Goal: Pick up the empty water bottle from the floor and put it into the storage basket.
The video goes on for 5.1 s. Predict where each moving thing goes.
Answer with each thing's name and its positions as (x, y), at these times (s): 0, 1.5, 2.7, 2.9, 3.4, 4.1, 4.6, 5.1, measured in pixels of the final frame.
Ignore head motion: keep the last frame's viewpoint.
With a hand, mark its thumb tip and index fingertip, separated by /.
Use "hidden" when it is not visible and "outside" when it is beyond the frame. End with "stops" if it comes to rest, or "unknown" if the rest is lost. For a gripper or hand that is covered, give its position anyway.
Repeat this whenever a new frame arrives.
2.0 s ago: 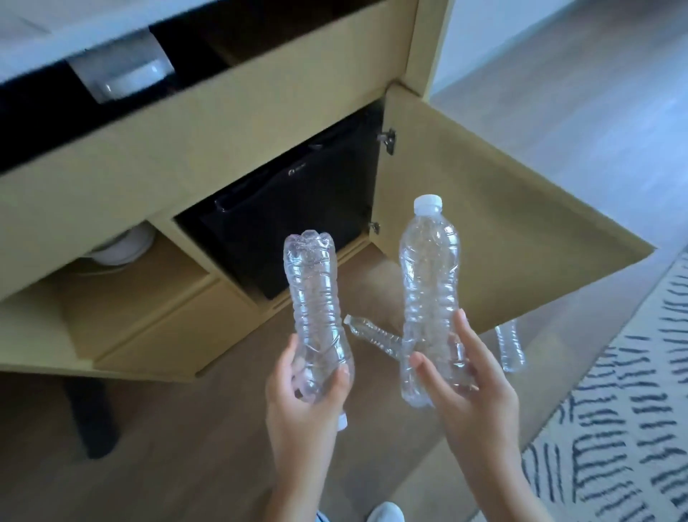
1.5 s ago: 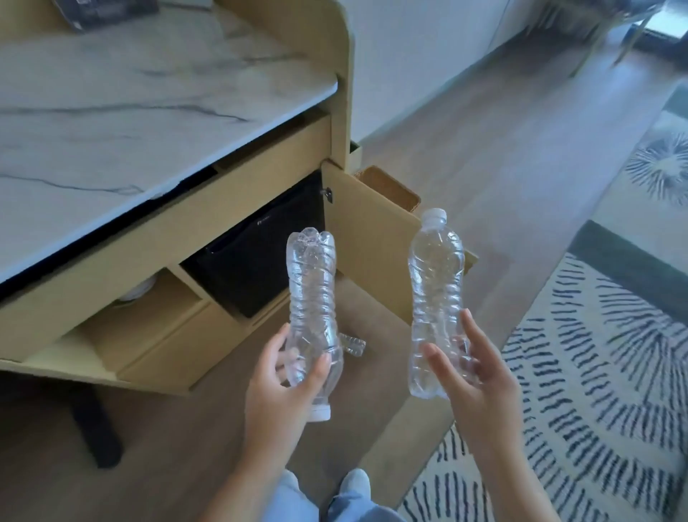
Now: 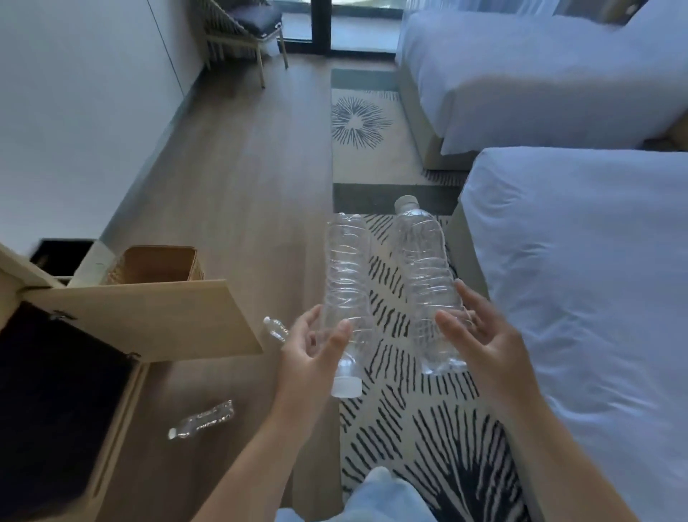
clear plastic water bottle: (348, 301) (303, 83) (86, 115) (74, 152) (96, 232) (145, 284) (160, 291) (163, 291)
clear plastic water bottle: (428, 285) (341, 57) (119, 88) (111, 136) (121, 211) (161, 267) (167, 279) (169, 280)
left hand: (354, 325)/(327, 300) (317, 77)/(294, 91) (105, 106)/(85, 122) (95, 140)/(77, 160) (114, 223)/(99, 235) (155, 278)/(145, 288) (172, 286)/(163, 296) (167, 283)/(159, 297)
right hand: (440, 321)/(451, 275) (351, 63)/(348, 59) (135, 86)/(128, 88) (125, 130)/(121, 135) (130, 210)/(128, 209) (169, 267)/(168, 263) (176, 280)/(173, 275) (170, 274)/(170, 269)

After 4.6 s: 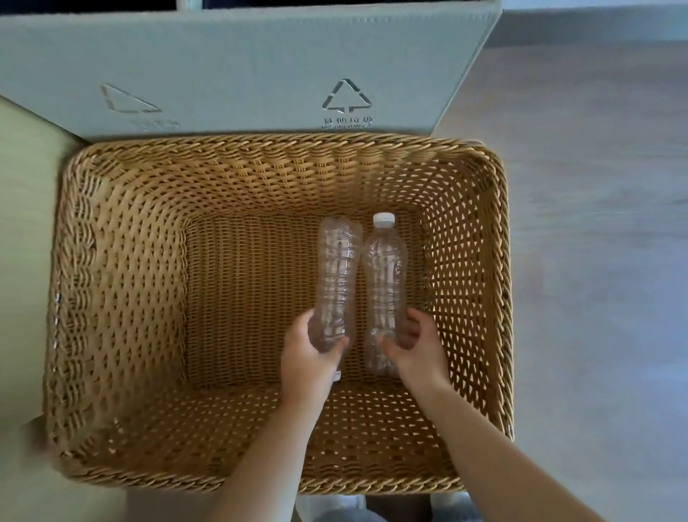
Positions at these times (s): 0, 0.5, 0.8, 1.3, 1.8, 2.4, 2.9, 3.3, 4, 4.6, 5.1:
left hand: (349, 337)/(319, 307) (341, 343)/(301, 314) (294, 378)/(260, 336) unknown
right hand: (377, 337)/(405, 305) (386, 334)/(420, 305) (396, 355)/(424, 286) unknown

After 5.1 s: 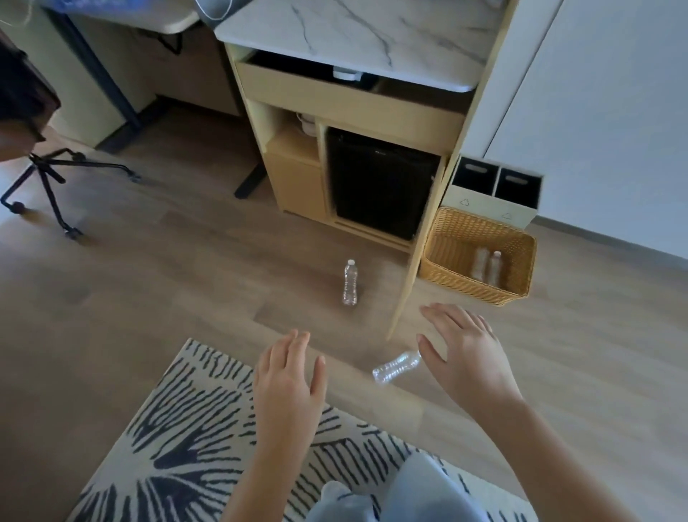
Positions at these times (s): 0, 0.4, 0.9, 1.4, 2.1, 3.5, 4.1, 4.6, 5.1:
clear plastic water bottle: (350, 283) (350, 283) (350, 283) (350, 283) (353, 284) (368, 307) (368, 301) (354, 278) (348, 225)
larger clear plastic water bottle: (398, 367) (398, 367) (398, 367) (398, 367) (398, 367) (399, 369) (397, 363) (398, 343) (443, 307)
left hand: (318, 365)/(305, 341) (293, 285)/(287, 267) (306, 277)/(303, 265) (348, 291)/(342, 279) (358, 299)/(352, 284) (363, 325)/(365, 306) (364, 319)/(364, 300) (351, 299)/(349, 278) (347, 247)/(340, 222)
right hand: (424, 340)/(425, 313) (365, 273)/(370, 254) (344, 273)/(349, 259) (356, 301)/(361, 291) (361, 317)/(367, 308) (387, 363)/(406, 357) (387, 358)/(408, 352) (386, 335)/(412, 329) (425, 296)/(465, 286)

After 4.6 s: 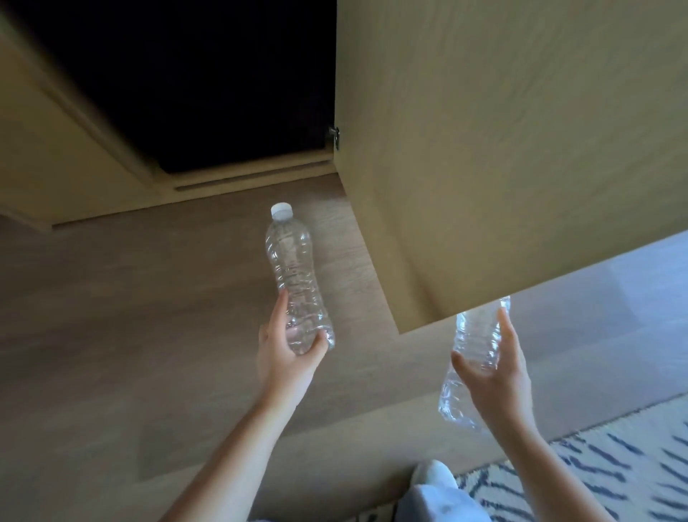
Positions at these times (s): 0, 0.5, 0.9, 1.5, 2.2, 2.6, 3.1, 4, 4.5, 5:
clear plastic water bottle: (299, 280) hidden hidden hidden hidden hidden hidden outside outside (415, 49)
larger clear plastic water bottle: (476, 350) hidden hidden hidden hidden hidden hidden hidden outside (473, 18)
right hand: (453, 355)/(498, 307) outside unknown

